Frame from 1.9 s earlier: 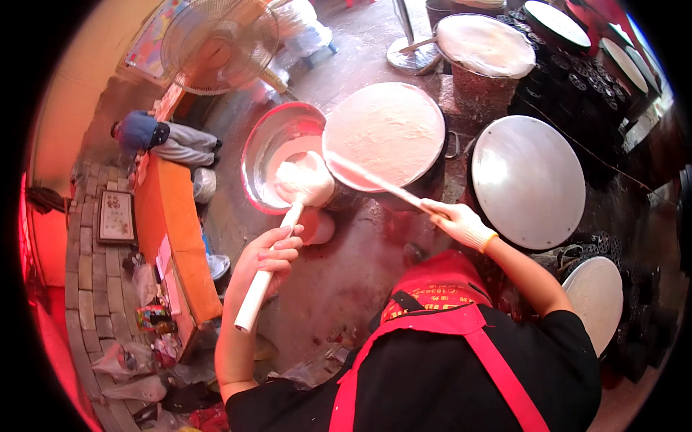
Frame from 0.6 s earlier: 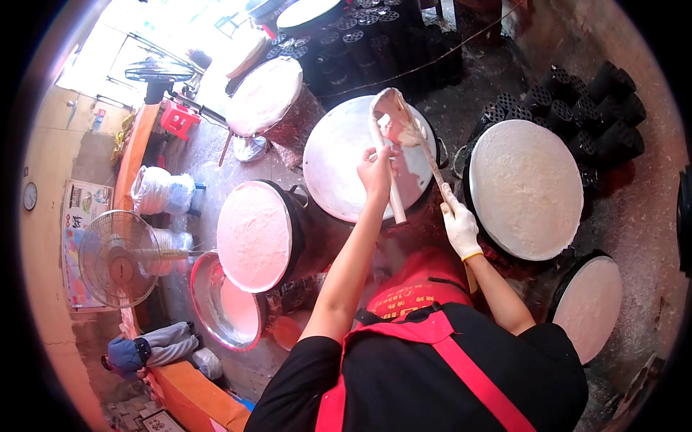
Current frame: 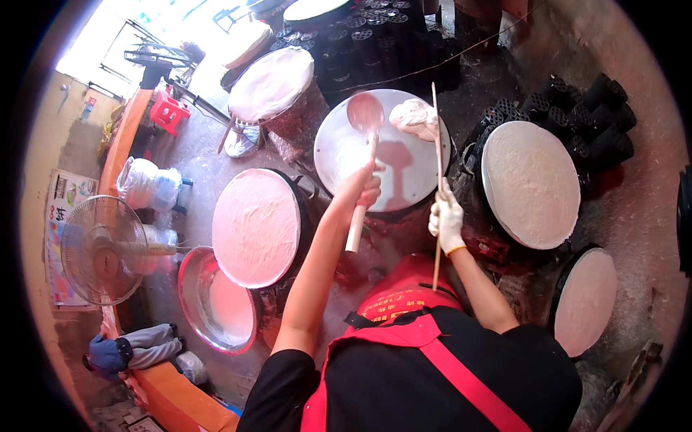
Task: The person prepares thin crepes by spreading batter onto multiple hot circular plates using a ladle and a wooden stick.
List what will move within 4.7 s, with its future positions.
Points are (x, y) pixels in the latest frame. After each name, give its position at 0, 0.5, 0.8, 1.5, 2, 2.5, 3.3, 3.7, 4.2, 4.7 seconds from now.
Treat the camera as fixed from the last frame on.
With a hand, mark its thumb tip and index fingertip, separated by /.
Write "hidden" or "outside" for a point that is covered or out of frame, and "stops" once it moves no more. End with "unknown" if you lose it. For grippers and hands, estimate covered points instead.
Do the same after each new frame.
metal ladle with pale handle: (371, 149) (349, 200) (347, 225) (377, 197) (376, 212) (361, 252) (308, 244) (261, 292) (292, 287) (329, 279)
long flat wooden stick: (439, 178) (441, 179) (411, 164) (412, 151) (426, 135) (421, 135) (418, 216) (333, 185) (395, 216) (421, 216)
left hand: (370, 164)/(381, 170) (368, 233)/(365, 240) (364, 250)/(364, 254) (398, 223)/(397, 227) (399, 226)/(398, 230) (388, 266)/(388, 268) (328, 269)/(327, 270) (285, 314)/(286, 315) (312, 314)/(311, 314) (346, 305)/(345, 305)
right hand: (438, 193)/(443, 177) (438, 187)/(441, 172) (408, 163)/(412, 152) (414, 158)/(411, 147) (431, 142)/(423, 133) (426, 141)/(414, 135) (430, 254)/(430, 232) (334, 185)/(336, 181) (396, 212)/(395, 206) (423, 223)/(420, 213)

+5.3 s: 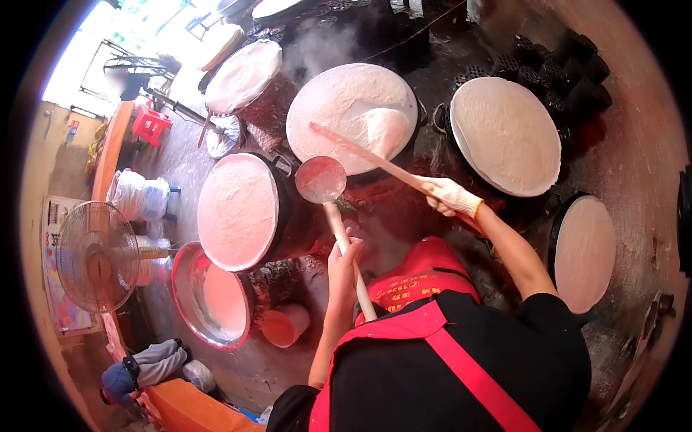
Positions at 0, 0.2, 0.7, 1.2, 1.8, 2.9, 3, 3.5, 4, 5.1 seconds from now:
metal ladle with pale handle: (333, 216) (340, 214) (328, 208) (333, 211) (335, 164) (309, 233) (308, 235) (312, 219) (349, 163) (173, 215)
long flat wooden stick: (398, 173) (424, 141) (411, 146) (399, 144) (395, 183) (401, 162) (407, 163) (430, 99) (474, 75) (280, 56)
thin round crepe: (505, 136) (505, 136) (505, 136) (505, 136) (505, 136) (505, 136) (505, 136) (505, 136) (510, 131) (232, 80)
left hand: (358, 241)/(357, 234) (367, 238)/(361, 229) (353, 232)/(355, 231) (348, 230)/(350, 227) (349, 174)/(348, 174) (319, 246)/(314, 249) (317, 247)/(313, 251) (315, 235)/(324, 232) (337, 188)/(357, 179) (176, 225)/(183, 220)
right hand: (427, 181)/(418, 175) (438, 147)/(430, 142) (407, 158)/(405, 145) (406, 154)/(403, 141) (402, 197)/(401, 183) (425, 199)/(423, 176) (432, 198)/(427, 174) (463, 141)/(472, 138) (493, 110)/(493, 116) (270, 61)/(272, 64)

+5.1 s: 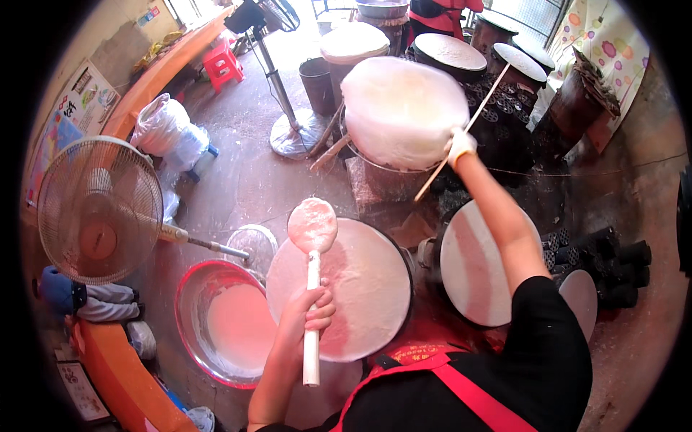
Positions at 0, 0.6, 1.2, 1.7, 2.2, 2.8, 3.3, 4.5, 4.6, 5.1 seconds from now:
metal ladle with pale handle: (314, 268) (410, 282) (597, 331) (577, 316) (626, 318) (544, 332) (521, 335) (498, 370) (499, 367) (498, 379)
long flat wooden stick: (465, 130) (507, 200) (600, 355) (561, 361) (526, 377) (553, 365) (568, 326) (565, 344) (573, 343) (573, 331)
left hand: (321, 288)/(329, 281) (412, 307)/(414, 300) (586, 336)/(591, 328) (572, 326)/(569, 326) (617, 328)/(615, 329) (534, 349)/(532, 351) (515, 356)/(513, 356) (500, 381)/(500, 375) (501, 379)/(501, 374) (499, 392)/(498, 386)
right hand: (452, 125)/(453, 131) (497, 219)/(495, 208) (581, 387)/(592, 374) (540, 381)/(553, 373) (552, 367)/(555, 359) (553, 366)/(557, 361) (569, 327)/(570, 320) (565, 361)/(565, 351) (575, 350)/(575, 340) (574, 338)/(574, 327)

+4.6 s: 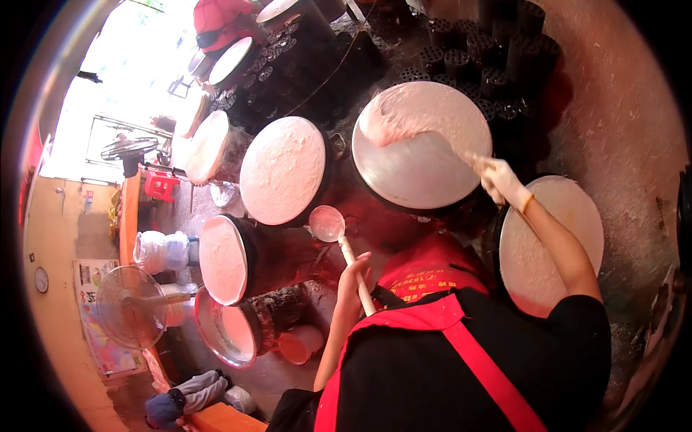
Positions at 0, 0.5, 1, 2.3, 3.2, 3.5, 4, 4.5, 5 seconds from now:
metal ladle with pale handle: (346, 251) (347, 264) (349, 233) (314, 268) (356, 258) (350, 245) (351, 244) (364, 186) (342, 194)
long flat wooden stick: (467, 160) (456, 148) (444, 208) (411, 223) (445, 188) (428, 195) (437, 201) (446, 242) (449, 223)
left hand: (365, 261)/(369, 256) (366, 277)/(369, 271) (357, 255)/(362, 251) (325, 288)/(330, 286) (369, 282)/(374, 279) (364, 272)/(367, 273) (355, 265)/(358, 261) (372, 198)/(369, 203) (341, 203)/(348, 207)
right hand: (479, 165)/(470, 155) (465, 153)/(455, 143) (459, 227)/(454, 215) (414, 238)/(416, 225) (448, 198)/(451, 183) (429, 209)/(436, 195) (437, 208)/(443, 195) (437, 265)/(447, 251) (448, 232)/(450, 222)

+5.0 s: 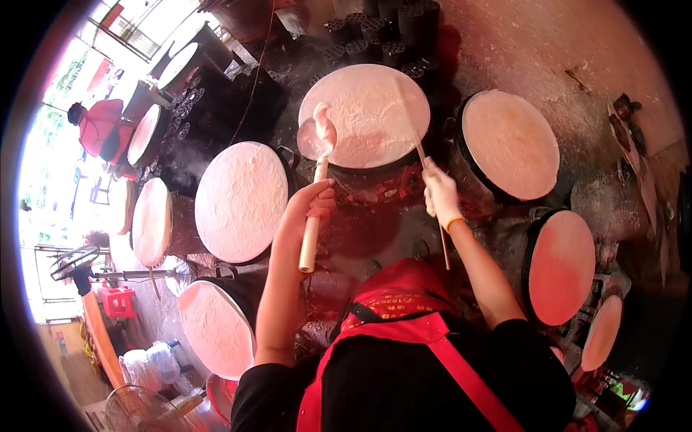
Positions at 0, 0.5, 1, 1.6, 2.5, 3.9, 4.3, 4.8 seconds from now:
metal ladle with pale handle: (321, 171) (320, 236) (400, 203) (414, 185) (476, 236) (314, 404) (286, 393) (279, 363)
long flat wooden stick: (424, 164) (384, 207) (537, 104) (561, 111) (651, 357) (308, 372) (272, 375) (285, 367)
thin round crepe: (510, 144) (510, 144) (510, 144) (521, 137) (634, 350) hidden hidden hidden
left hand: (323, 181)/(332, 182) (324, 244)/(329, 246) (394, 219)/(407, 213) (413, 199)/(420, 197) (469, 243)/(474, 245) (323, 402)/(325, 402) (291, 393)/(292, 393) (284, 364)/(285, 364)
right hand: (427, 171)/(423, 165) (404, 238)/(403, 215) (551, 129)/(550, 132) (557, 109)/(558, 110) (651, 356)/(656, 353) (317, 375)/(310, 363) (273, 377)/(267, 371) (293, 371)/(288, 361)

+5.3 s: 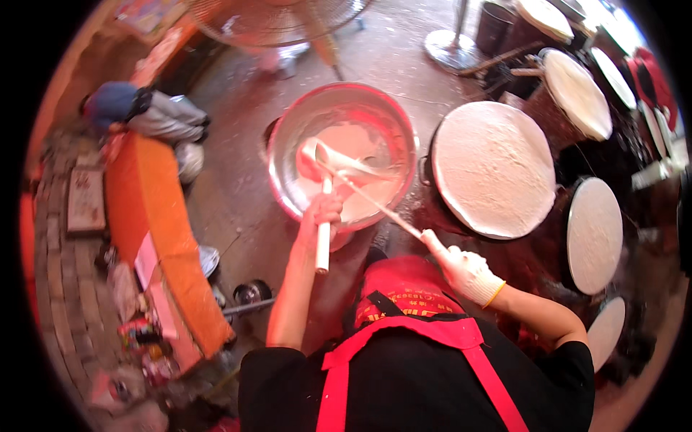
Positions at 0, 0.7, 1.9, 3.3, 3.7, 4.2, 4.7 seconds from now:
metal ladle with pale handle: (327, 186) (265, 187) outside (576, 403) (572, 401) (562, 405) (556, 415)
long flat wooden stick: (405, 225) (425, 239) outside outside outside outside outside
left hand: (329, 192)/(322, 200) (268, 187)/(260, 190) outside (562, 408)/(562, 407) (559, 406)/(558, 405) (548, 411)/(546, 412) (543, 423)/(541, 422)
right hand: (452, 266)/(432, 235) (466, 276)/(453, 260) outside outside outside outside outside

